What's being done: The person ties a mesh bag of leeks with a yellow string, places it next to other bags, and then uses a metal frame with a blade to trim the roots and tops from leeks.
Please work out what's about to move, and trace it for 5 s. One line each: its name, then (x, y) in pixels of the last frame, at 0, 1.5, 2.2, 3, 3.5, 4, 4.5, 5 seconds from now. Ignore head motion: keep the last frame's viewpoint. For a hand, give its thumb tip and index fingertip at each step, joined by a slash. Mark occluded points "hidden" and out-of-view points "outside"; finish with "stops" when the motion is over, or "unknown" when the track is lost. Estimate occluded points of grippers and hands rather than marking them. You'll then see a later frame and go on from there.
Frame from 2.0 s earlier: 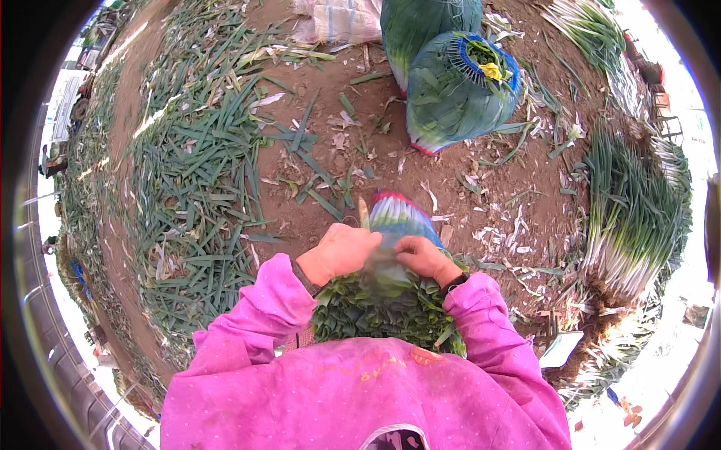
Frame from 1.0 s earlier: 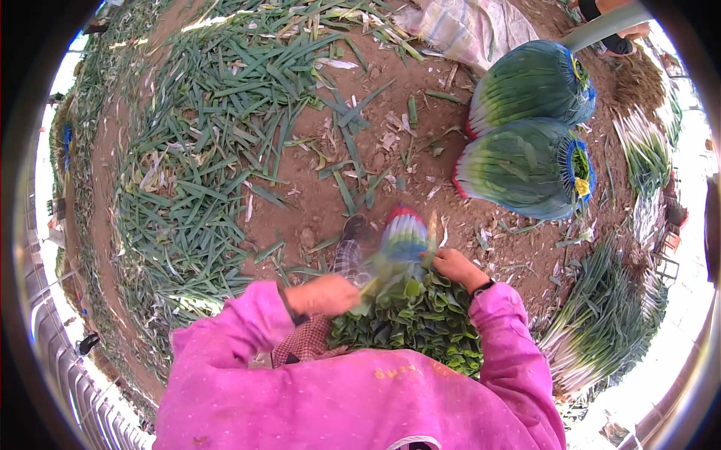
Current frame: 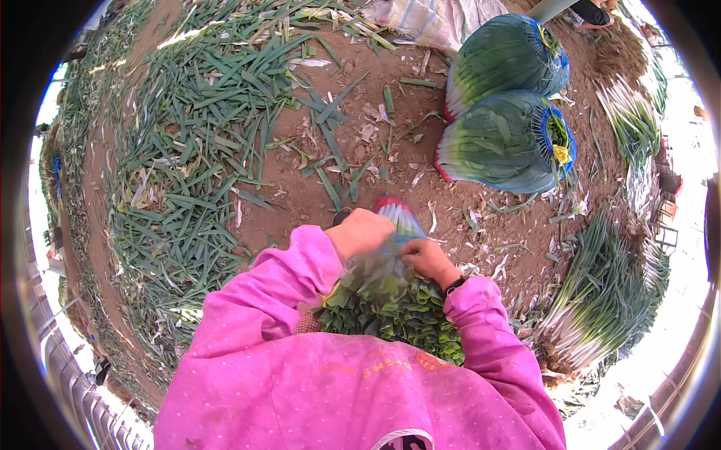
blue mesh bag of leeks: (389, 287) (400, 302) (374, 289) (367, 257) (366, 256) (360, 257) (403, 242) (429, 266)
yellow string: (330, 295) (326, 324) (298, 289) (252, 241) (259, 250) (259, 241) (394, 177) (461, 219)
left hand: (382, 236)/(382, 233) (316, 345)/(310, 352) (289, 296)/(282, 307) (225, 255)/(211, 272) (243, 262)/(229, 275) (245, 253)/(236, 264) (385, 145)/(365, 157) (465, 182)/(441, 194)
right hand: (405, 257)/(403, 251) (497, 245)/(496, 238) (412, 302)/(412, 302) (402, 266)/(401, 259) (397, 254)/(396, 248) (387, 292)/(385, 291) (397, 267)/(405, 266) (422, 283)/(419, 277)

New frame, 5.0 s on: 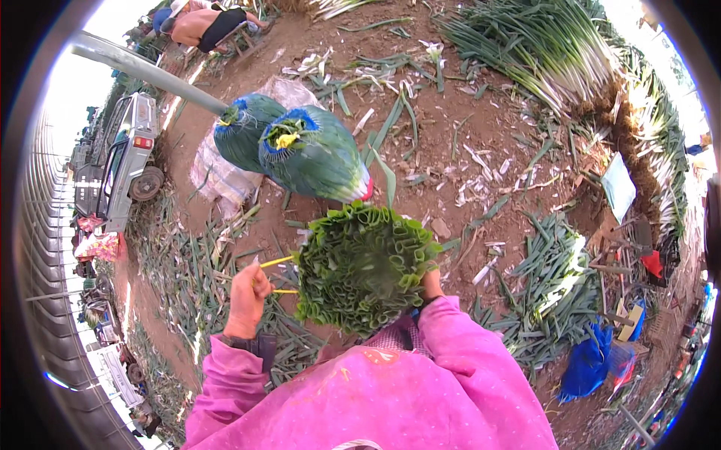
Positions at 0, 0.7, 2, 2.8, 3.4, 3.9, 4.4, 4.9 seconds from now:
blue mesh bag of leeks: (364, 265) (356, 250) (341, 270) (359, 259) (353, 280) (342, 284) (325, 288) (343, 293)
yellow string: (274, 264) (261, 275) (276, 318) (354, 291) (311, 306) (305, 327) (309, 327) (321, 339)
left hand: (251, 259)/(253, 277) (231, 272)/(236, 286) (269, 325)/(280, 329) (352, 315)/(355, 309) (300, 315)/(306, 332) (295, 336)/(297, 356) (304, 336)/(309, 353) (315, 347)/(317, 365)
right hand: (417, 259)/(412, 259) (412, 275)/(409, 278) (358, 315)/(361, 290) (343, 285)/(341, 294) (375, 252)/(376, 244) (351, 246)/(343, 231) (289, 242)/(286, 236) (363, 259)/(358, 260)

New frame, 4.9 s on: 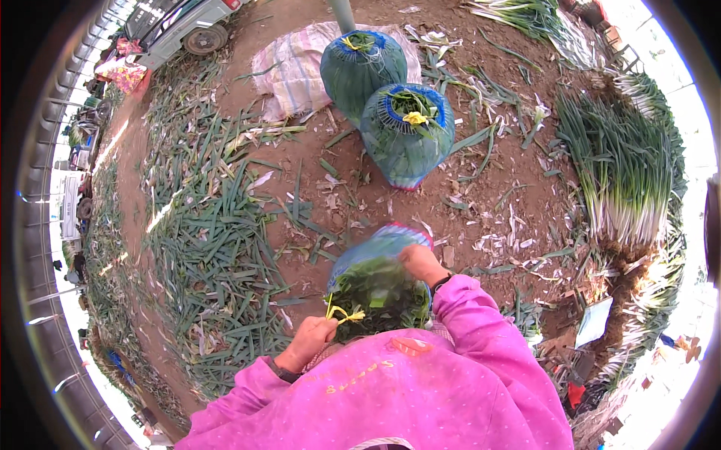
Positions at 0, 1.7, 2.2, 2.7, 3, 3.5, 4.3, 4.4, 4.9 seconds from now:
blue mesh bag of leeks: (379, 281) (431, 255) (406, 260) (419, 255) (443, 251) (443, 229) (442, 194) (454, 195) (430, 232)
yellow string: (342, 315) (391, 242) (351, 282) (359, 252) (384, 260) (575, 236) (548, 187) (556, 189) (413, 220)
left hand: (332, 318)/(325, 336) (374, 231)/(355, 260) (345, 279)/(325, 300) (352, 253)/(331, 272) (371, 258)/(334, 280) (543, 275)/(501, 291) (443, 235)/(441, 234) (444, 245)/(438, 244) (377, 268)/(361, 286)
right hand: (406, 259)/(400, 256) (450, 267)/(452, 265) (438, 280)/(438, 279) (464, 271)/(464, 270) (436, 282)/(445, 273) (438, 255)/(419, 280) (533, 205)/(511, 243) (544, 204)/(525, 237) (409, 274)/(402, 246)

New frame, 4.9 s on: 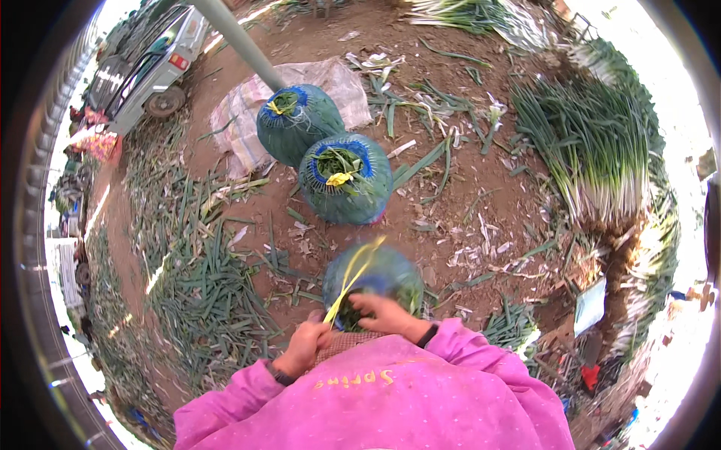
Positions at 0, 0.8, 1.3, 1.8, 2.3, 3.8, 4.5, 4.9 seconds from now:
blue mesh bag of leeks: (373, 281) (337, 305) (326, 302) (333, 288) (331, 278) (354, 278) (344, 275) (341, 271)
yellow string: (351, 277) (327, 306) (339, 292) (354, 262) (354, 263) (358, 291) (343, 294) (355, 306)
left hand: (326, 325)/(314, 342) (325, 362)/(326, 367) (339, 356)/(337, 363) (348, 308)/(355, 307) (357, 305)/(361, 302) (327, 297)/(329, 299) (328, 285)/(335, 282) (333, 296)/(334, 293)
right hand: (362, 320)/(353, 295) (374, 294)/(379, 278) (336, 318)/(336, 316) (356, 294)/(355, 308) (333, 281)/(340, 277) (377, 298)/(382, 295) (349, 292)/(353, 283) (340, 285)/(339, 280)

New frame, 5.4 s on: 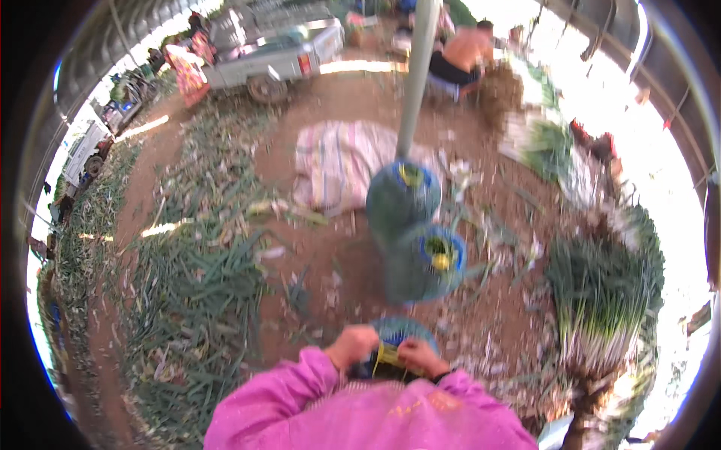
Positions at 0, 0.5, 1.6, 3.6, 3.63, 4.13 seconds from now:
blue mesh bag of leeks: (397, 341) (408, 346) (394, 346) (386, 377) (388, 377) (420, 358)
left hand: (373, 342)/(371, 341) (390, 367)/(383, 372) (379, 364)/(384, 361) (354, 415)/(351, 410) (357, 415)/(354, 410) (409, 385)/(408, 379)
right hand: (400, 347)/(401, 348) (390, 376)/(386, 373) (385, 360)/(385, 363) (366, 433)/(369, 435) (368, 434)/(371, 436) (427, 405)/(429, 405)

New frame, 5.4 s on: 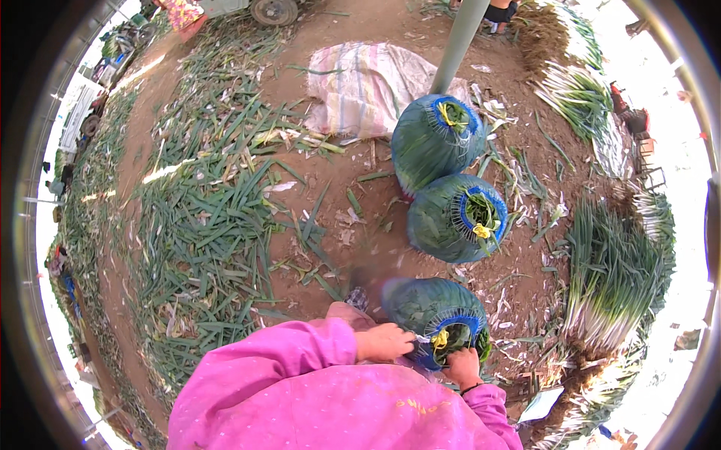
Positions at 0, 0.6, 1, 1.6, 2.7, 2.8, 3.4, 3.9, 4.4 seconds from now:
blue mesh bag of leeks: (437, 317) (442, 311) (432, 321) (423, 324) stops
left hand: (398, 349)/(403, 345) (256, 326)/(255, 324) (281, 279)/(280, 274) (225, 297)/(224, 296) (243, 276)/(242, 273) (236, 274)/(235, 273) (214, 251)/(212, 252) (257, 282)/(258, 279) (263, 268)/(260, 269)
right hand: (444, 367)/(451, 361) (453, 347)/(456, 341) (447, 361)/(449, 358) (433, 369)/(437, 367) (432, 375)/(433, 373) (434, 371)/(434, 371) (438, 380)/(438, 378) (440, 371)/(441, 371) (434, 371)/(435, 371)

